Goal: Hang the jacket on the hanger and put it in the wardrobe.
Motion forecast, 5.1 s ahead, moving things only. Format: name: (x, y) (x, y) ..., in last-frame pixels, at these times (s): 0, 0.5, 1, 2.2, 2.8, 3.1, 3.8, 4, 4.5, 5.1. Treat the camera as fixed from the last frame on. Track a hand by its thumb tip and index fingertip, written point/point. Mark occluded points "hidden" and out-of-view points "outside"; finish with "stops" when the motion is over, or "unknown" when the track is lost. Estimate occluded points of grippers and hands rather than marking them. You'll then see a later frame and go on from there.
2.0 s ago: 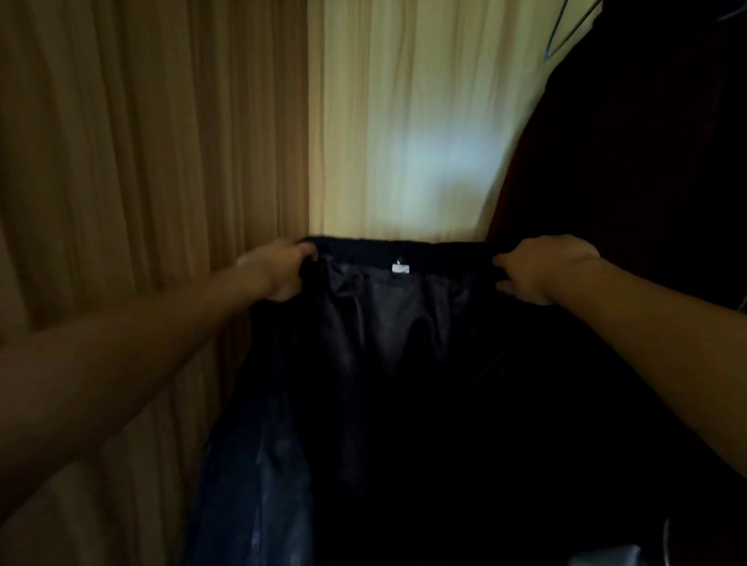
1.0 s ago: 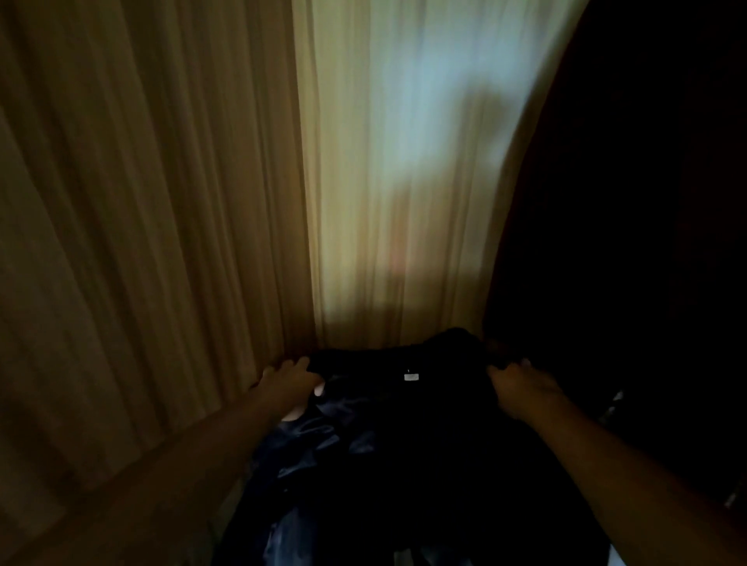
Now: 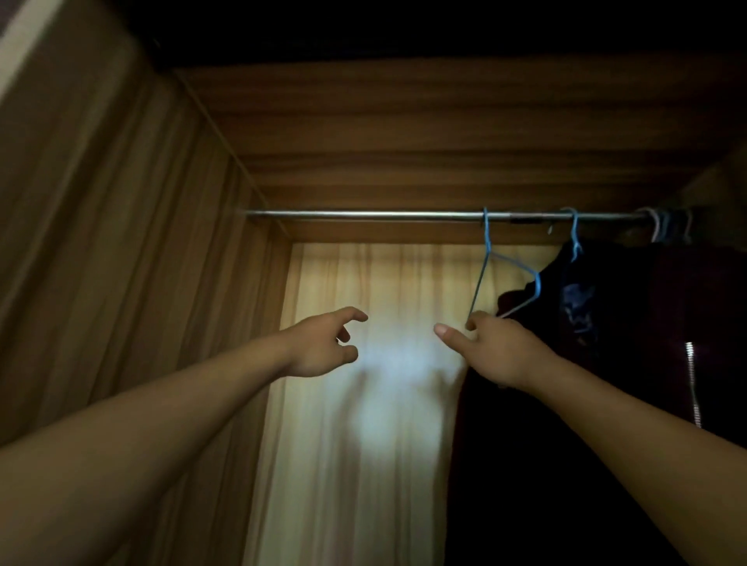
blue wire hanger: (502, 280) (513, 264) (502, 244) outside outside outside outside outside outside (393, 409)
left hand: (356, 348)/(367, 315) (400, 333)/(411, 289) (387, 317)/(390, 282) outside outside outside outside outside outside (367, 425)/(365, 403)
right hand: (436, 324)/(470, 342) (520, 257)/(526, 222) (523, 242)/(518, 215) outside outside outside outside outside (383, 554)/(406, 547) (437, 415)/(458, 407)

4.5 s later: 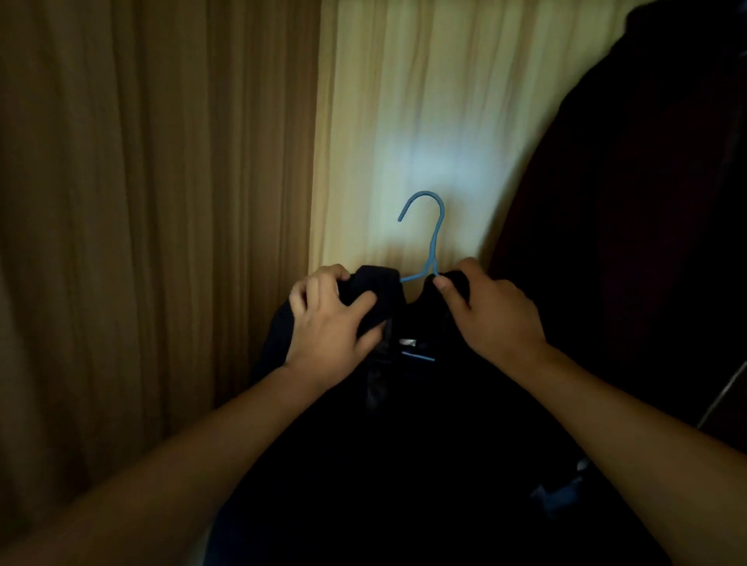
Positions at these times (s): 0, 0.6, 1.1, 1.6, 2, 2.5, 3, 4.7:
dark navy jacket: (409, 443) (468, 302) (595, 198) (644, 148) (629, 166) (626, 176) (628, 171) (630, 257)
blue wire hanger: (426, 292) (490, 112) outside outside outside outside stops
left hand: (376, 328)/(366, 308) (430, 168)/(428, 147) (569, 1)/outside outside (627, 2)/(611, 1) (600, 31)/(586, 43) (623, 68)/(627, 69) (508, 511)/(481, 500)
right hand: (438, 279)/(457, 280) (522, 146)/(547, 143) outside outside outside outside (656, 18)/outside (516, 535)/(527, 527)

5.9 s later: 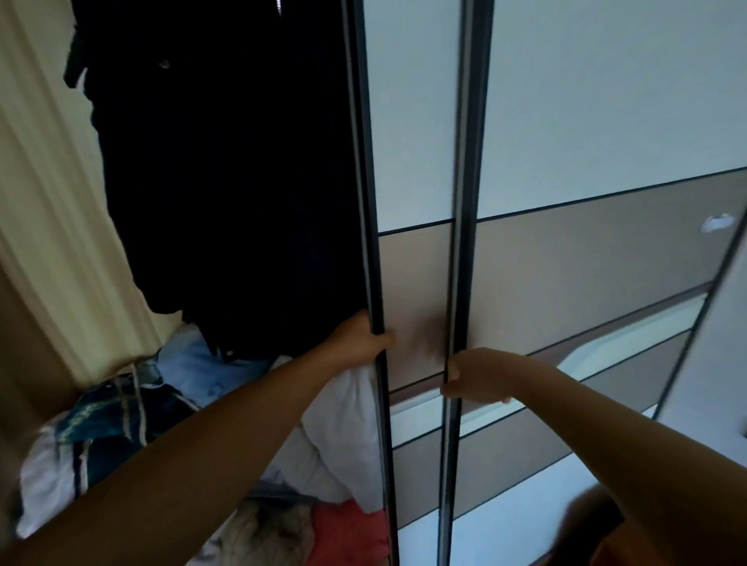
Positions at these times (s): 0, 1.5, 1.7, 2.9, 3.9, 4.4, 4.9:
striped sliding wardrobe door without handle: (414, 298) (247, 351) (203, 359) (309, 321) (309, 321) hidden hidden
left hand: (394, 338)/(391, 322) outside outside (108, 556)/(123, 530) (694, 525)/(674, 501) (714, 395)/(702, 383) outside/(741, 259)
right hand: (442, 387)/(453, 375) (131, 467)/(168, 456) (121, 473)/(159, 462) (173, 531)/(209, 521) outside outside outside

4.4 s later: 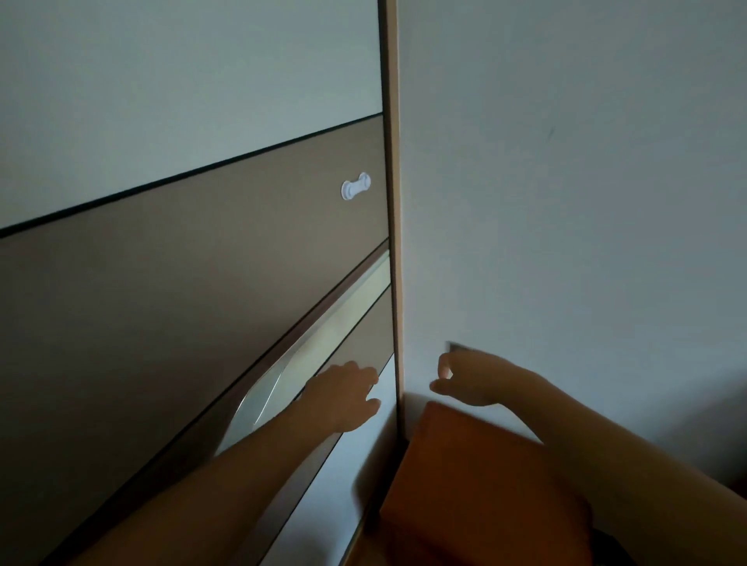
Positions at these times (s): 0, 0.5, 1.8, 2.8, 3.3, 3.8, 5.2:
striped sliding wardrobe door with white handle: (204, 303) (204, 303) (163, 281) outside hidden hidden hidden
left hand: (378, 397)/(374, 378) (387, 226)/(383, 223) (313, 231)/(320, 222) outside/(12, 404) outside outside unknown
right hand: (431, 382)/(440, 376) (414, 276)/(419, 272) (318, 274)/(347, 235) (76, 470)/(165, 377) outside/(26, 483) outside unknown

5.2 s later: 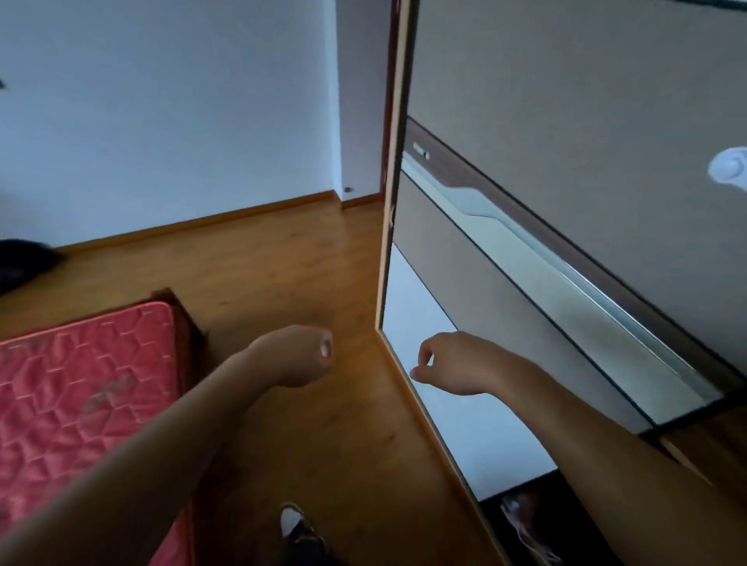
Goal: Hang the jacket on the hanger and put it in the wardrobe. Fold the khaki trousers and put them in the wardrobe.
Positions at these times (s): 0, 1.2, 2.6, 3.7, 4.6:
left hand: (328, 356)/(326, 361) (28, 464)/(28, 470) outside outside outside
right hand: (411, 368)/(425, 372) (63, 381)/(74, 378) outside outside outside

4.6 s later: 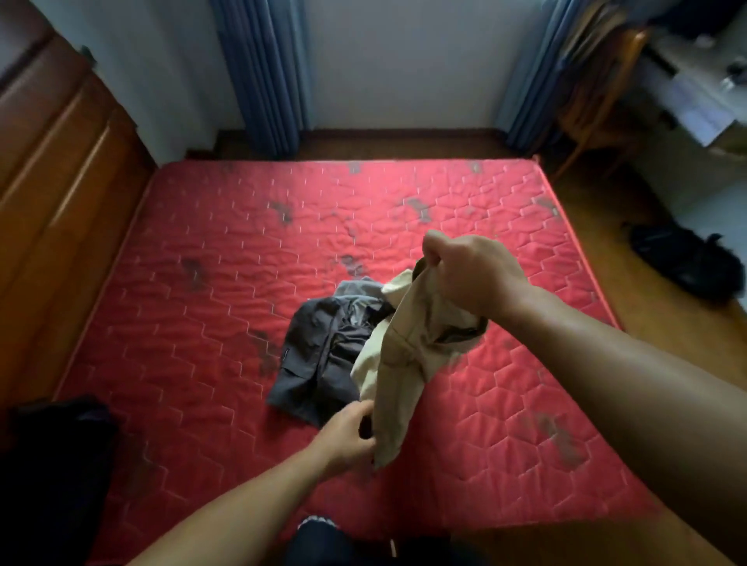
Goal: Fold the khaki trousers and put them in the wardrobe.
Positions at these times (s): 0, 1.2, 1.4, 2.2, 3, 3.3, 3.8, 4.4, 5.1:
khaki trousers: (409, 350) (516, 207) (522, 239) (518, 266) (542, 298) (568, 312) (584, 340) (539, 305) (503, 248)
left hand: (392, 437)/(393, 419) outside outside outside (541, 31)/(635, 69) outside outside outside outside
right hand: (445, 262)/(434, 260) outside outside outside outside outside outside outside outside

